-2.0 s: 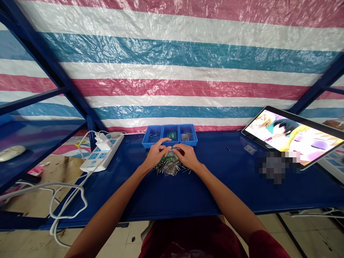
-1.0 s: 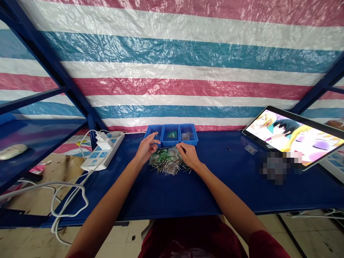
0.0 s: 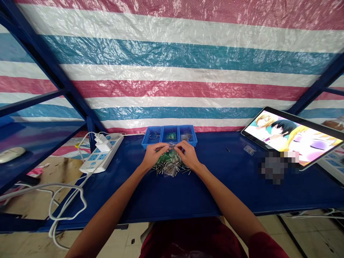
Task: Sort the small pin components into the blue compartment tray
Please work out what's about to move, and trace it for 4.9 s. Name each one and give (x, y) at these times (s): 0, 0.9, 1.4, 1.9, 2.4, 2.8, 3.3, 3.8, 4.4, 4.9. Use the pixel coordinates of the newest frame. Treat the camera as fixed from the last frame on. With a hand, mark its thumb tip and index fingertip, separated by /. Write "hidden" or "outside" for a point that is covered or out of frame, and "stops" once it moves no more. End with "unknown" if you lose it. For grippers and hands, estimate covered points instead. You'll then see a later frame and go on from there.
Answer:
small clear plastic bag: (172, 148) (171, 152) (172, 148) (167, 147) (171, 151) (178, 141) (185, 137) hidden hidden hidden
left hand: (169, 147)/(170, 147) (172, 150)/(171, 154) (172, 151)/(172, 152) (167, 143)/(165, 151) (163, 140)/(163, 153) (162, 140)/(163, 151) (170, 157)/(168, 153) (170, 153)/(169, 153) stops
right hand: (175, 148)/(174, 150) (175, 151)/(170, 150) (178, 148)/(172, 145) (175, 150)/(170, 148) (175, 150)/(174, 152) (183, 141)/(182, 142) (181, 151)/(180, 152) (181, 152)/(186, 150) (186, 151)/(186, 151) (185, 144)/(184, 144)

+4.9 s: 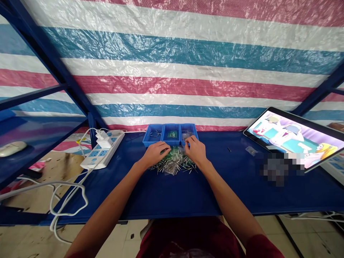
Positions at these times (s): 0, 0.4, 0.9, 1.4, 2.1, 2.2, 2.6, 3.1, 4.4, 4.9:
small clear plastic bag: hidden hidden (183, 146) (176, 144) (173, 144) stops
left hand: (170, 149)/(170, 150) (170, 150)/(171, 151) (171, 151)/(171, 152) (172, 148)/(173, 142) (172, 146)/(174, 140) (172, 146)/(175, 145) (172, 146)/(171, 140) (173, 148)/(173, 147) (173, 148)/(174, 147) (172, 147)/(170, 153)
right hand: (186, 143)/(186, 143) (186, 151)/(187, 147) (188, 146)/(186, 146) (181, 143)/(178, 143) (177, 147)/(173, 147) (177, 147)/(174, 147) (181, 147)/(172, 141) (177, 146)/(174, 144) (178, 146)/(174, 147) (180, 146)/(173, 141)

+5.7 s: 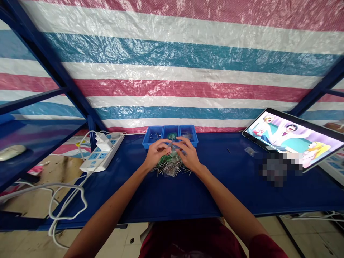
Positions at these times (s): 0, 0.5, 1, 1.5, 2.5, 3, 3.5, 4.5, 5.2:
small clear plastic bag: (173, 146) (172, 146) (174, 147) (173, 145) (184, 143) hidden hidden hidden hidden
left hand: (171, 148)/(171, 143) (172, 147)/(169, 143) (173, 149)/(171, 145) (169, 146)/(168, 146) (177, 158)/(176, 157) (168, 146)/(168, 147) (172, 148)/(171, 148) (172, 148)/(169, 155) (171, 147)/(170, 143)
right hand: (178, 149)/(172, 145) (181, 149)/(172, 146) (177, 148)/(175, 143) (178, 145)/(176, 143) (185, 143)/(183, 143) (175, 148)/(173, 151) (177, 147)/(174, 151) (180, 148)/(172, 141) (180, 148)/(172, 142)

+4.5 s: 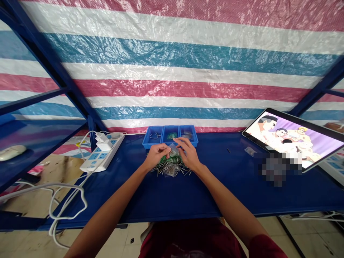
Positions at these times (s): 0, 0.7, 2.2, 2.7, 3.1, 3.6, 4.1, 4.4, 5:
left hand: (172, 148)/(169, 155) (171, 147)/(169, 143) (171, 148)/(170, 141) (172, 148)/(172, 146) stops
right hand: (180, 148)/(172, 141) (179, 147)/(172, 142) (176, 149)/(172, 147) (178, 148)/(174, 144) (176, 149)/(173, 150) (176, 149)/(173, 147) (177, 148)/(174, 148) (179, 147)/(174, 141) (178, 147)/(174, 143)

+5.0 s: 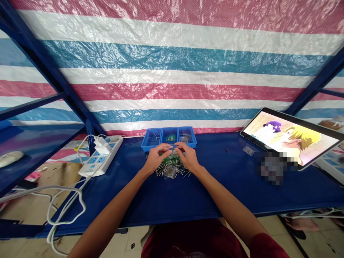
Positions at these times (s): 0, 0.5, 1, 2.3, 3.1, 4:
small clear plastic bag: (174, 150) (172, 151) (170, 158) hidden hidden hidden
left hand: (172, 151)/(171, 148) (170, 149)/(170, 149) (167, 147)/(168, 149) (169, 152)/(172, 152) (170, 150)/(170, 144) (171, 150)/(168, 154)
right hand: (177, 149)/(173, 145) (176, 150)/(172, 150) (172, 157)/(174, 159) (182, 145)/(179, 147) (175, 149)/(174, 153) (174, 150)/(172, 147)

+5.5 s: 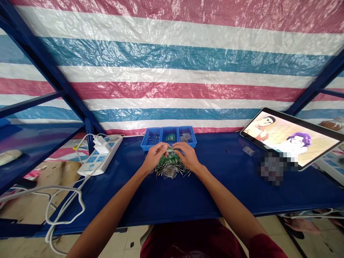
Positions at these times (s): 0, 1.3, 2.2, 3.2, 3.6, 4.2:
small green plastic bag: (170, 151) (171, 150) (171, 151) (171, 155) (170, 139) (170, 139)
small metal pin: hidden hidden hidden (163, 145) (157, 141) hidden
left hand: (168, 147)/(170, 147) (169, 147)/(167, 141) (168, 147)/(169, 142) (163, 142)/(164, 148) (157, 140)/(159, 144) (175, 159)/(173, 161)
right hand: (175, 150)/(171, 149) (178, 150)/(170, 144) (177, 149)/(171, 147) (173, 155)/(179, 160) (176, 145)/(175, 145) (184, 160)/(183, 160)

